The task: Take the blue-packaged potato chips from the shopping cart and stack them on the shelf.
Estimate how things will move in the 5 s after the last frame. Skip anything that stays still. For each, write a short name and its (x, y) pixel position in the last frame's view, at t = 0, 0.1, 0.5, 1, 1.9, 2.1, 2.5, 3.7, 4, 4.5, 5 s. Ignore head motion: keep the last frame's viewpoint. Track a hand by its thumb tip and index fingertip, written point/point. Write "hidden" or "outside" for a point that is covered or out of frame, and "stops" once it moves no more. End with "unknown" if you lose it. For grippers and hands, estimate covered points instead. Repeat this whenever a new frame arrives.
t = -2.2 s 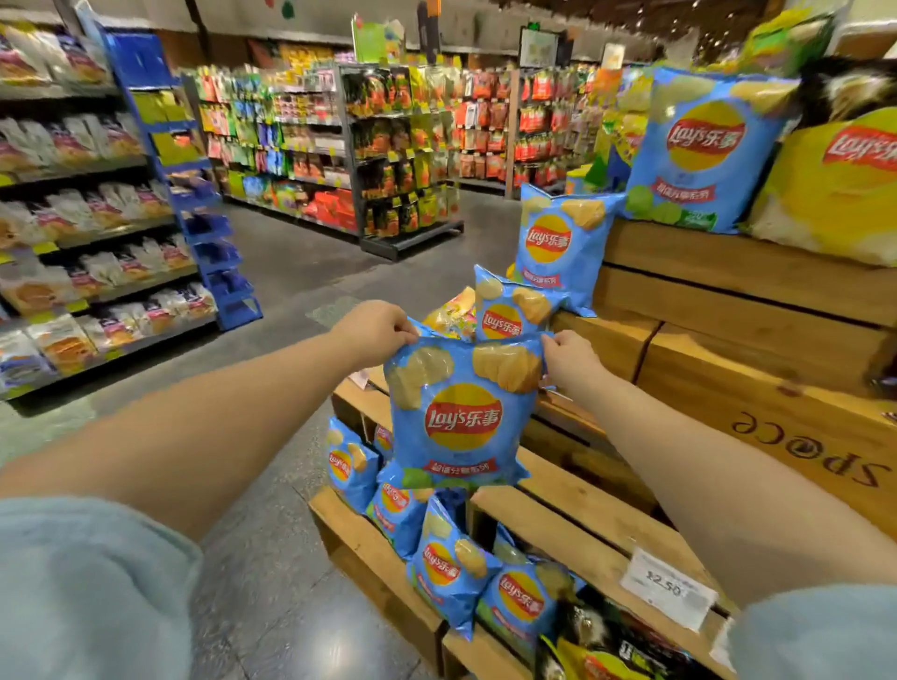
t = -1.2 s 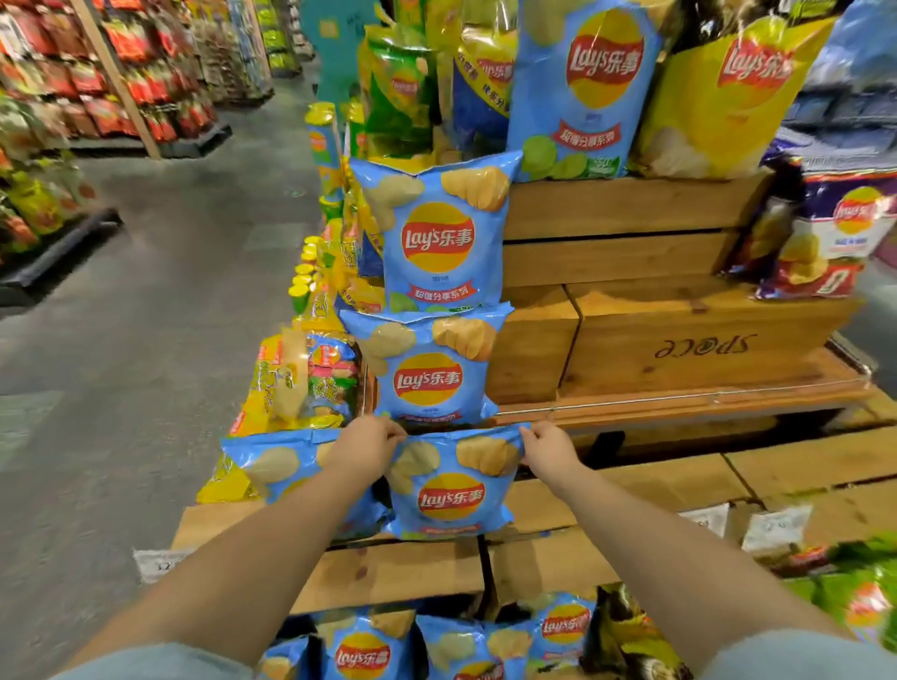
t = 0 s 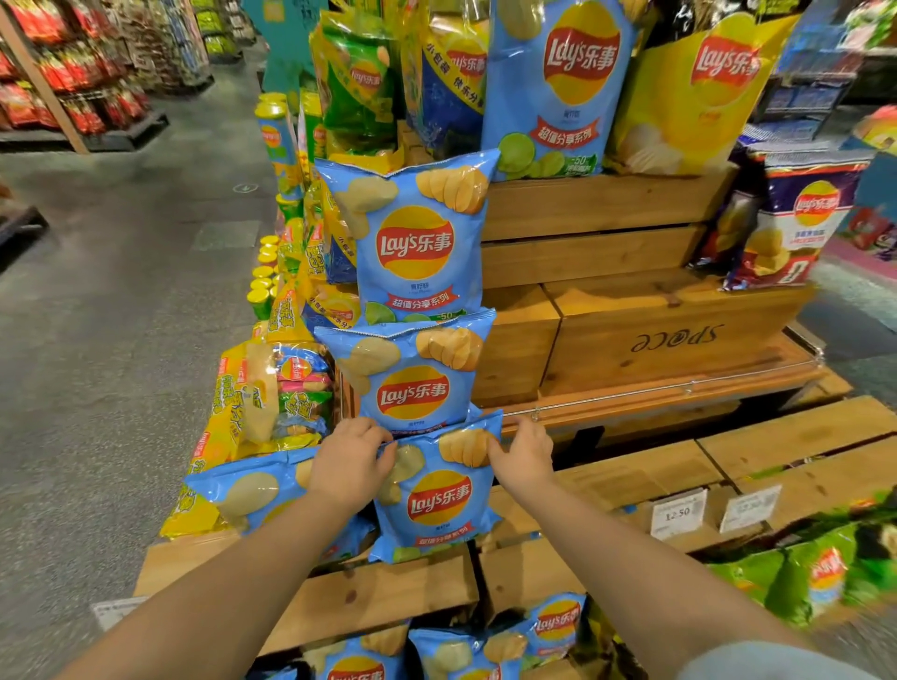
left hand: (396, 443)/(384, 451) (406, 451)/(395, 457) (554, 457)/(537, 385) outside outside outside outside outside outside outside outside
right hand: (488, 430)/(514, 419) (495, 434)/(522, 417) (581, 447)/(596, 402) outside outside outside outside outside outside outside outside

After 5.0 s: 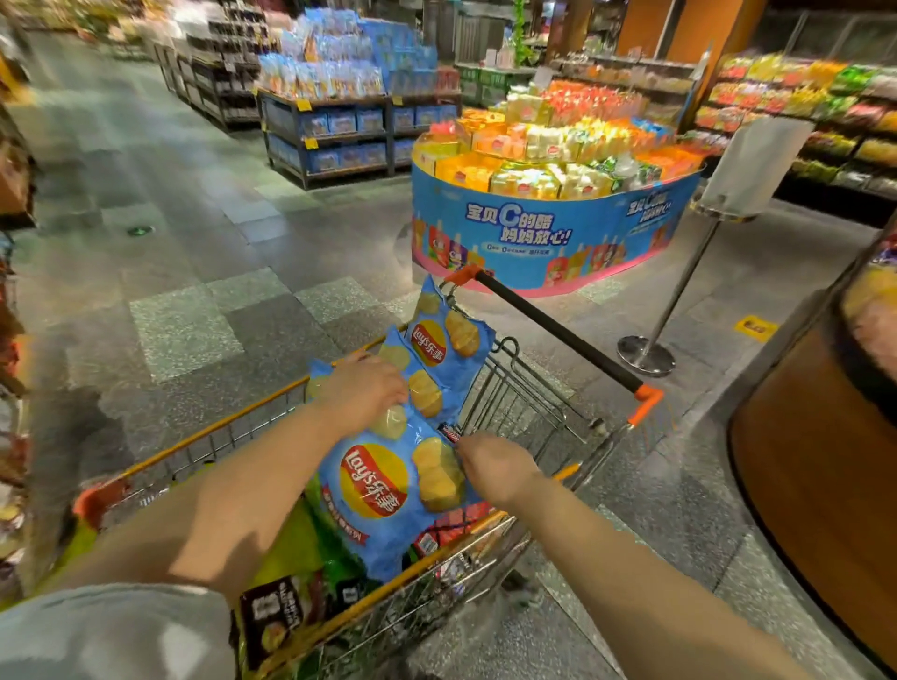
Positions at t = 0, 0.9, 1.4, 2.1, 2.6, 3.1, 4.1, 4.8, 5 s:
blue Lay's chip bag: (385, 484) outside hidden hidden hidden hidden hidden hidden hidden
left hand: (406, 390)/(409, 393) outside unknown
right hand: (469, 453)/(470, 461) outside unknown

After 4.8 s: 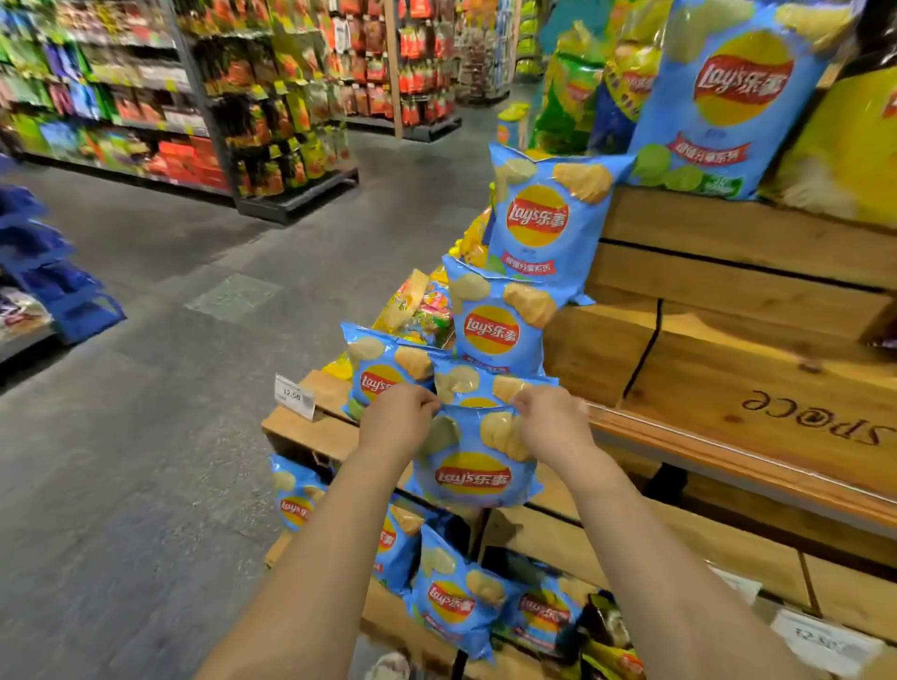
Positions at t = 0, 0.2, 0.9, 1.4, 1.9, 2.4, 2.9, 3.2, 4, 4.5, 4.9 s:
blue Lay's chip bag: (474, 460) (469, 450) (455, 453) (458, 456) (455, 457) (487, 458) (487, 458) hidden hidden hidden hidden
left hand: (432, 396)/(436, 404) (443, 384)/(445, 394) (446, 396)/(449, 405) (455, 397)/(457, 401) (461, 399)/(468, 392) (565, 402)/(578, 371) outside outside unknown
right hand: (531, 402)/(517, 407) (530, 394)/(520, 405) (526, 426)/(512, 432) (522, 418)/(523, 424) (511, 417)/(521, 407) (593, 416)/(615, 404) outside outside unknown

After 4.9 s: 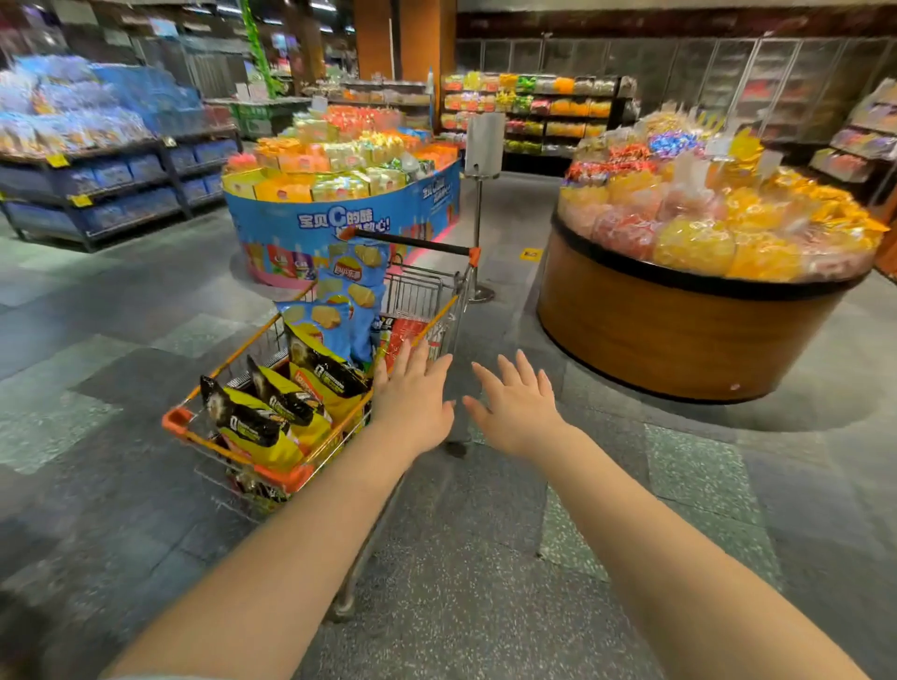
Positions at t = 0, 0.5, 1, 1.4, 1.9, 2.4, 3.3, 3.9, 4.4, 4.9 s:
blue Lay's chip bag: (318, 331) (318, 331) (318, 331) (318, 331) (329, 331) (342, 305) (371, 266) (453, 336) (507, 516) outside
left hand: (453, 392)/(447, 341) (426, 268)/(417, 242) (342, 264)/(334, 250) (298, 289)/(299, 283) (296, 307)/(299, 310) (293, 280)/(293, 285) (317, 230)/(315, 225) (413, 315)/(398, 326) (504, 564)/(484, 569) unknown
right hand: (464, 393)/(474, 357) (434, 261)/(437, 245) (355, 255)/(349, 244) (327, 274)/(330, 276) (339, 304)/(335, 307) (342, 268)/(340, 271) (371, 208)/(362, 212) (421, 262)/(412, 275) (438, 423)/(423, 436) outside

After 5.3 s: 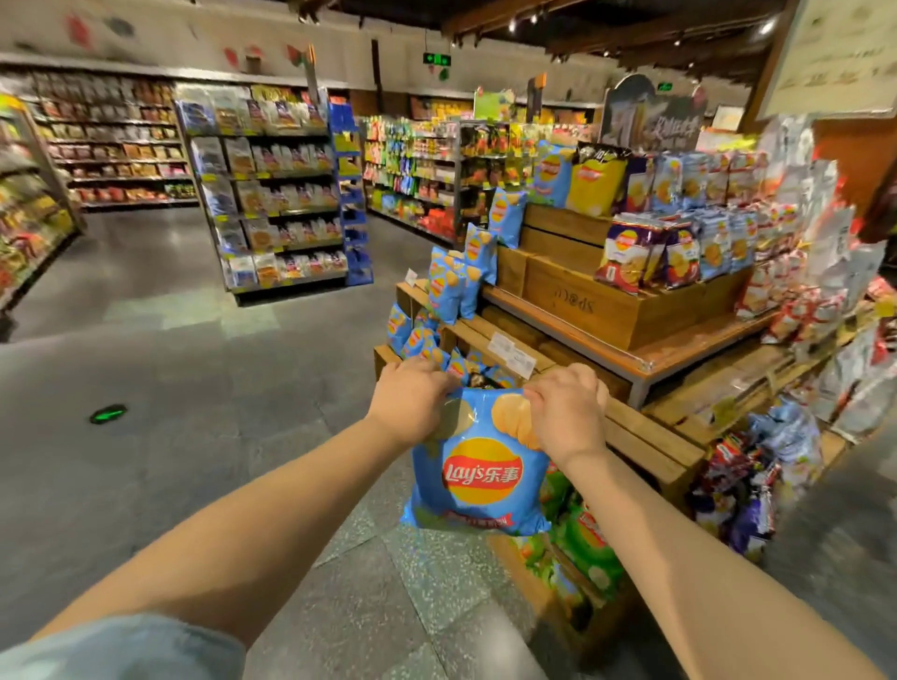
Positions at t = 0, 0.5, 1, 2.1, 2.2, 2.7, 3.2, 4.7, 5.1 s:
blue Lay's chip bag: (479, 464) (458, 357) (451, 288) (488, 277) (489, 279) (487, 288) (489, 288) hidden hidden
left hand: (445, 382)/(460, 373) (428, 316)/(434, 320) (425, 263)/(430, 267) (485, 260)/(494, 265) (486, 262)/(495, 268) (489, 271)/(495, 277) (498, 274)/(510, 269) (544, 380)/(574, 372) (680, 470)/(745, 465)
right hand: (531, 382)/(522, 388) (489, 307)/(482, 311) (477, 252)/(474, 258) (511, 265)/(511, 271) (512, 268)/(512, 273) (508, 279)/(507, 284) (510, 277)/(521, 275) (542, 366)/(562, 382) (682, 460)/(724, 493)

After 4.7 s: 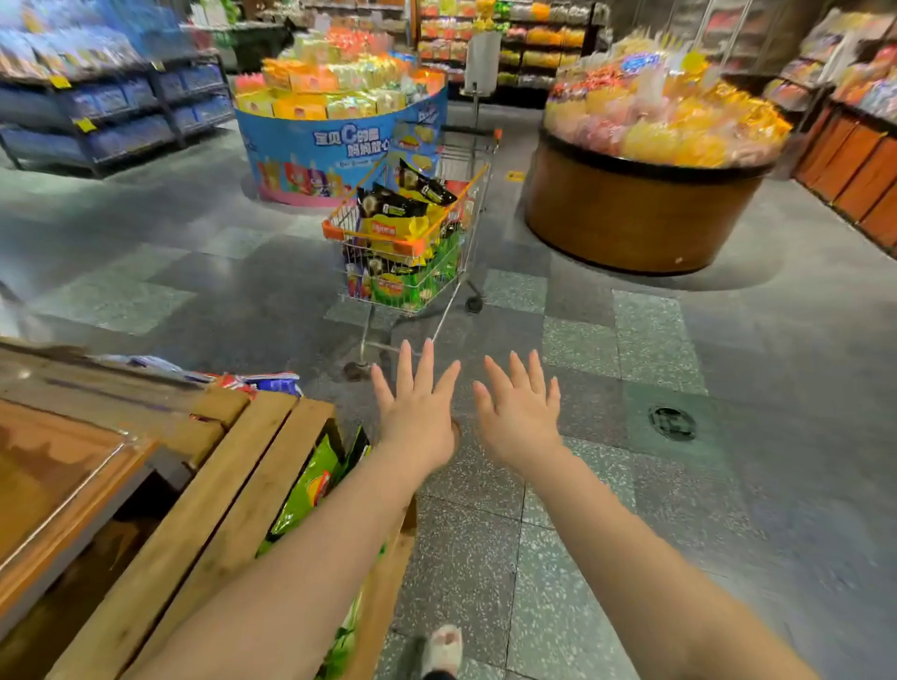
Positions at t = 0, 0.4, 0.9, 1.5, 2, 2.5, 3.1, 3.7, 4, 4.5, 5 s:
blue Lay's chip bag: hidden (410, 176) (410, 176) (410, 176) (410, 176) (410, 176) (412, 176) (408, 167) (408, 146) (432, 127) (458, 117)
left hand: (446, 413)/(453, 351) (505, 274)/(510, 229) (543, 207)/(552, 174) (524, 159)/(521, 137) (461, 137)/(456, 120) (408, 132)/(404, 123) (397, 153)/(395, 154) (387, 138)/(385, 143) (388, 124)/(384, 129) (418, 98)/(411, 99) (476, 80)/(463, 74)
right hand: (478, 381)/(486, 353) (522, 258)/(528, 244) (560, 184)/(563, 176) (528, 145)/(528, 141) (469, 125)/(467, 122) (425, 123)/(420, 122) (423, 152)/(423, 156) (424, 147)/(421, 151) (421, 123)/(419, 129) (428, 93)/(424, 95) (446, 62)/(449, 64)

